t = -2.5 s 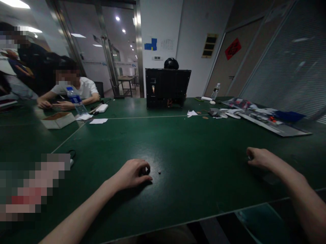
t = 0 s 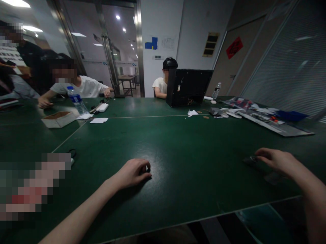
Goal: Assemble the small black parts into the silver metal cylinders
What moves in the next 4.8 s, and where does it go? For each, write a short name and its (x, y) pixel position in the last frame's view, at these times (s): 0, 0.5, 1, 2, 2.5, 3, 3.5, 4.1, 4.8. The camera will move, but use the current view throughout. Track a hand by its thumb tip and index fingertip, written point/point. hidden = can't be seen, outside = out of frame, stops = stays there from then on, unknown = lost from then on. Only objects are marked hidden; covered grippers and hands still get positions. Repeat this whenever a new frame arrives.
large silver metal cylinder: (274, 178) (274, 178) (274, 178) (158, 173) (154, 171) (153, 171) (153, 169) (151, 167) (153, 164)
small black part: hidden hidden hidden hidden (154, 168) (153, 167) (153, 165) (151, 160) (153, 155)
right hand: (260, 156)/(258, 156) (261, 158)/(259, 157) (264, 160)/(267, 157) (161, 180)/(150, 163) (154, 182)/(151, 164) (151, 184)/(151, 168) (152, 179)/(153, 168) (152, 175)/(150, 165) (151, 174)/(152, 161)

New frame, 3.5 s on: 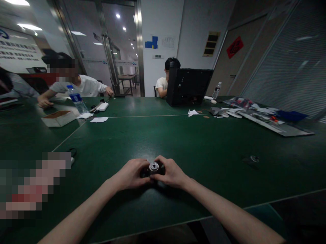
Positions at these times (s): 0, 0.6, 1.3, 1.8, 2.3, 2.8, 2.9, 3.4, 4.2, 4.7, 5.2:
large silver metal cylinder: (154, 169) (152, 167) (154, 163) (153, 162) (152, 165) (151, 167) stops
small black part: (154, 165) (152, 159) (154, 154) hidden hidden hidden hidden hidden hidden hidden hidden
left hand: (154, 181)/(150, 174) (153, 177)/(155, 172) (153, 174)/(153, 169) (154, 171)/(153, 169) (155, 175)/(155, 170) (155, 171)/(156, 171) (154, 170)/(156, 171) (156, 172)/(155, 169) (152, 172)/(156, 159) (153, 171)/(157, 160) (152, 169)/(155, 159)
right hand: (152, 178)/(153, 167) (153, 175)/(151, 165) (152, 173)/(153, 160) (155, 173)/(154, 152) (154, 177)/(153, 155) (153, 180)/(151, 156) stops

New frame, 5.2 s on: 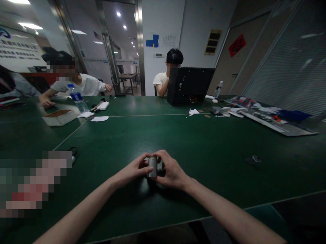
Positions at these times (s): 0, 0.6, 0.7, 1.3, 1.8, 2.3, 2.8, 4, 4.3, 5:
large silver metal cylinder: (153, 167) (151, 167) (151, 167) (151, 169) (151, 168) (150, 169) (149, 169) (280, 177) (280, 177) (278, 176)
small black part: hidden hidden hidden (152, 166) (159, 161) (158, 170) hidden (158, 171) stops
left hand: (153, 168)/(156, 158) (153, 173)/(156, 161) (153, 173)/(156, 161) (155, 177)/(156, 168) (153, 176)/(153, 165) (151, 176)/(153, 165) (149, 176)/(149, 165) (150, 178)/(149, 167) stops
right hand: (154, 177)/(153, 158) (153, 181)/(152, 159) (154, 182)/(151, 159) (154, 168)/(153, 166) (160, 163)/(158, 163) (161, 173)/(158, 169) (151, 178)/(149, 164) (272, 175)/(282, 172) (251, 164)/(276, 155) (159, 173)/(159, 172)

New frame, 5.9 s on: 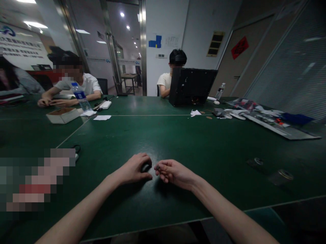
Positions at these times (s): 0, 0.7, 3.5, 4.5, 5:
small silver metal cylinder: (257, 163) (257, 163) (256, 161) (159, 170) (157, 170)
right hand: (159, 166)/(157, 170) (158, 177)/(156, 172) (256, 162)/(257, 158) (159, 176)/(156, 169) (156, 177)/(156, 169)

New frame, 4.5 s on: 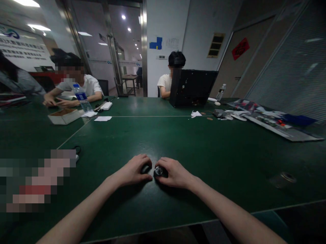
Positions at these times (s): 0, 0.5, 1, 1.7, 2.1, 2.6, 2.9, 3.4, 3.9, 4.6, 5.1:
small silver metal cylinder: (159, 171) (157, 172) (157, 172) (158, 171) (156, 169) (156, 169) (156, 169) (155, 174) (157, 168) (157, 165) (157, 168)
left hand: (153, 178)/(152, 169) (153, 177)/(152, 168) (155, 177)/(153, 171) (154, 178)/(153, 171) (154, 178)/(153, 171) (154, 178)/(154, 170) (153, 178)/(153, 171) (153, 178)/(152, 172) (156, 183)/(156, 161) (155, 177)/(156, 160) (153, 175)/(157, 155)
right hand: (158, 177)/(156, 170) (156, 179)/(155, 171) (155, 180)/(155, 170) (159, 177)/(155, 168) (157, 176)/(154, 167) (156, 177)/(155, 168) (156, 177)/(155, 169) (156, 181)/(155, 172) (156, 171)/(156, 165) (159, 164)/(156, 163) (159, 169)/(157, 161)

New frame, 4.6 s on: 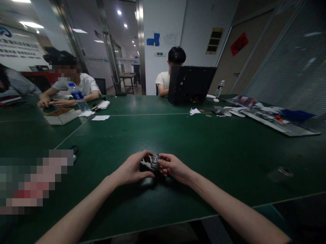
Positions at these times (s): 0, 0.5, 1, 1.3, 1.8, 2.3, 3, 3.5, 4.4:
right hand: (158, 162)/(155, 161) (157, 167)/(155, 159) (157, 168)/(154, 157) (158, 169)/(152, 157) (157, 166)/(153, 158) (157, 161)/(153, 160) (156, 162)/(153, 160) (158, 165)/(156, 159) (155, 170)/(154, 160)

